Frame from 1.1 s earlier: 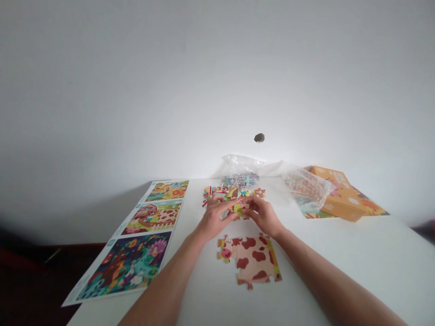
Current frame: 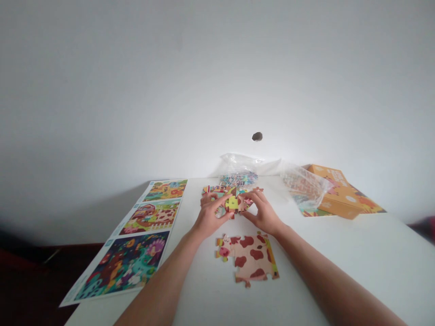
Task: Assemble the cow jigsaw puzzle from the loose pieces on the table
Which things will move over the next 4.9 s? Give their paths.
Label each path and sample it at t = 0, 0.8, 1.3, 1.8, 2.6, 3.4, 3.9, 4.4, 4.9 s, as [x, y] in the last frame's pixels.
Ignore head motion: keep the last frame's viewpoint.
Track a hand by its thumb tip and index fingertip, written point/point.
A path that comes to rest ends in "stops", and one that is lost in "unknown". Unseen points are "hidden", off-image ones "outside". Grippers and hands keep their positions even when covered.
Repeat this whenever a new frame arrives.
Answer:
lime green and pink puzzle piece: [232, 203] [243, 190] [243, 190] [234, 203] [231, 211] [230, 244] [224, 260] stops
left hand: [230, 211]/[231, 194] [238, 246]/[240, 231] [239, 241]/[240, 229] [227, 203]/[229, 191] [225, 207]/[228, 203] [231, 237]/[235, 234] [229, 236]/[235, 233] stops
right hand: [243, 212]/[241, 197] [249, 201]/[252, 187] [249, 201]/[252, 188] [241, 214]/[242, 197] [241, 222]/[239, 204] [245, 258]/[242, 233] [237, 280]/[231, 248] stops

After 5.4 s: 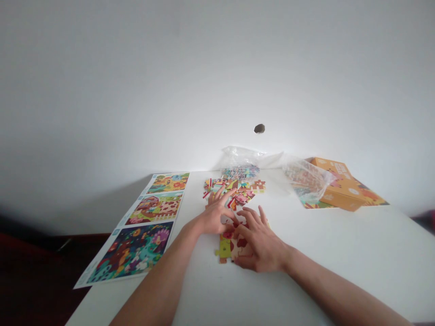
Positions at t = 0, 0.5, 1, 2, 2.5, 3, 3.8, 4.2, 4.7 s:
lime green and pink puzzle piece: [226, 248] [226, 248] [226, 248] [226, 248] [226, 248] [226, 248] [226, 248] [214, 264] [213, 264]
assembled cow puzzle section: [247, 237] [247, 237] [247, 237] [247, 237] [247, 237] [247, 237] [248, 239] [238, 255] [238, 254]
left hand: [230, 227]/[237, 224] [230, 227]/[237, 224] [231, 228]/[237, 224] [233, 238]/[236, 226] [234, 224]/[238, 220] [233, 239]/[237, 228] [229, 210]/[231, 205] [228, 210]/[229, 210] [224, 204]/[230, 201]
right hand: [237, 266]/[234, 235] [236, 266]/[233, 234] [236, 266]/[233, 233] [247, 240]/[244, 226] [238, 279]/[232, 271] [226, 296]/[230, 260] [255, 223]/[251, 213] [251, 236]/[245, 229] [252, 208]/[251, 197]

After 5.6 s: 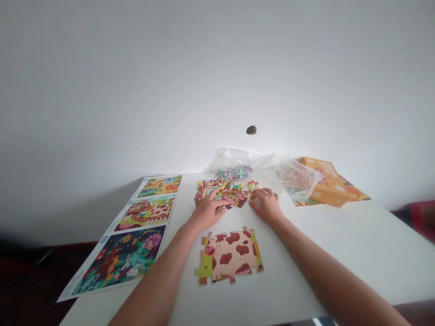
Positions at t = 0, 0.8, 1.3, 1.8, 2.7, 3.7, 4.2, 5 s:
lime green and pink puzzle piece: [207, 266] [207, 256] [208, 257] [208, 257] [210, 254] [209, 260] stops
assembled cow puzzle section: [232, 254] [229, 242] [229, 243] [229, 243] [234, 248] [235, 253] stops
left hand: [224, 209]/[231, 203] [226, 221]/[231, 208] [218, 204]/[220, 196] [215, 203]/[213, 189] [216, 202]/[213, 190] [217, 202]/[213, 190] [214, 200]/[213, 190] [211, 197]/[211, 191]
right hand: [252, 202]/[251, 199] [251, 201]/[251, 187] [235, 203]/[237, 198] [235, 204]/[236, 197] [236, 242]/[235, 231] [233, 230]/[234, 223] [244, 196]/[244, 194] [224, 193]/[227, 188]

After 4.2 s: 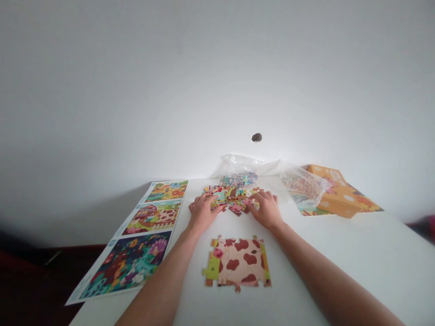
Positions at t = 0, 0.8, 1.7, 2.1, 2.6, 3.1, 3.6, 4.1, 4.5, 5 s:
left hand: [219, 206]/[218, 197] [216, 203]/[216, 197] [216, 205]/[215, 195] [217, 206]/[217, 193] [217, 205]/[217, 188] [214, 200]/[217, 190] [216, 200]/[219, 197] [219, 207]/[221, 196] [214, 203]/[216, 193] [225, 210]/[231, 200]
right hand: [250, 203]/[249, 201] [229, 200]/[232, 195] [228, 203]/[226, 191] [226, 199]/[226, 189] [217, 201]/[218, 191] [222, 205]/[217, 187] [228, 205]/[223, 183] [230, 205]/[226, 187] [230, 198]/[228, 185] [263, 200]/[260, 193]

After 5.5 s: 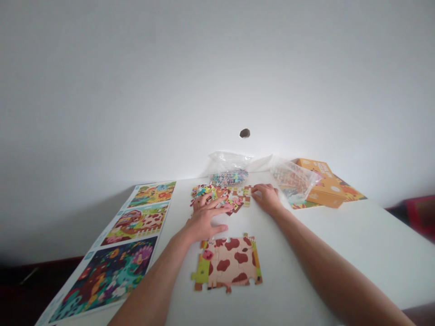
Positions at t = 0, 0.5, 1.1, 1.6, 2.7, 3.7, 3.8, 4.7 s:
yellow and white puzzle piece: [249, 191] [249, 189] [238, 192] [228, 205] [226, 204] [231, 203] [232, 202] [235, 197]
left hand: [224, 227]/[231, 210] [224, 229]/[229, 212] [223, 219]/[224, 196] [223, 211]/[223, 197] [222, 209]/[221, 197] [222, 214]/[220, 199] [224, 219]/[222, 205] [231, 256]/[235, 231]
right hand: [254, 194]/[252, 193] [254, 192]/[255, 187] [246, 198]/[247, 187] [234, 211]/[232, 195] [236, 215]/[232, 193] [237, 210]/[235, 195] [239, 208]/[238, 195] [241, 205]/[243, 193]

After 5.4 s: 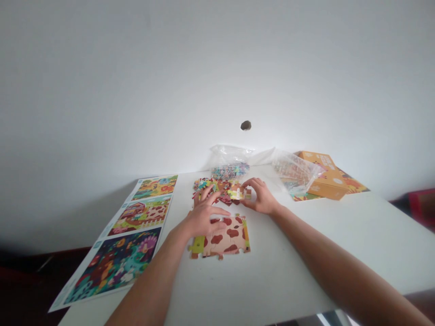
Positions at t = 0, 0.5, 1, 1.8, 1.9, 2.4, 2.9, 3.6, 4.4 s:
lime green and pink puzzle piece: [199, 244] [198, 248] [198, 248] [198, 248] [198, 248] [198, 248] [198, 248] [198, 248] [215, 241]
assembled cow puzzle section: [222, 235] [222, 237] [222, 237] [222, 237] [222, 237] [222, 237] [222, 237] [225, 237] [238, 232]
yellow and white puzzle piece: [237, 192] [233, 202] [240, 246] [242, 266] [242, 267] [231, 250] [222, 244] [237, 207] [236, 207]
left hand: [225, 224]/[228, 213] [226, 208]/[227, 192] [230, 226]/[235, 221] [233, 240]/[242, 233] [234, 241]/[242, 233] [227, 231]/[232, 222] [229, 212]/[230, 215] [220, 227]/[224, 227] [235, 226]/[239, 223]
right hand: [242, 201]/[243, 189] [241, 209]/[240, 195] [252, 259]/[247, 236] [254, 283]/[249, 253] [254, 284]/[248, 253] [241, 265]/[239, 239] [231, 255]/[230, 232] [242, 216]/[244, 200] [242, 216]/[244, 200]

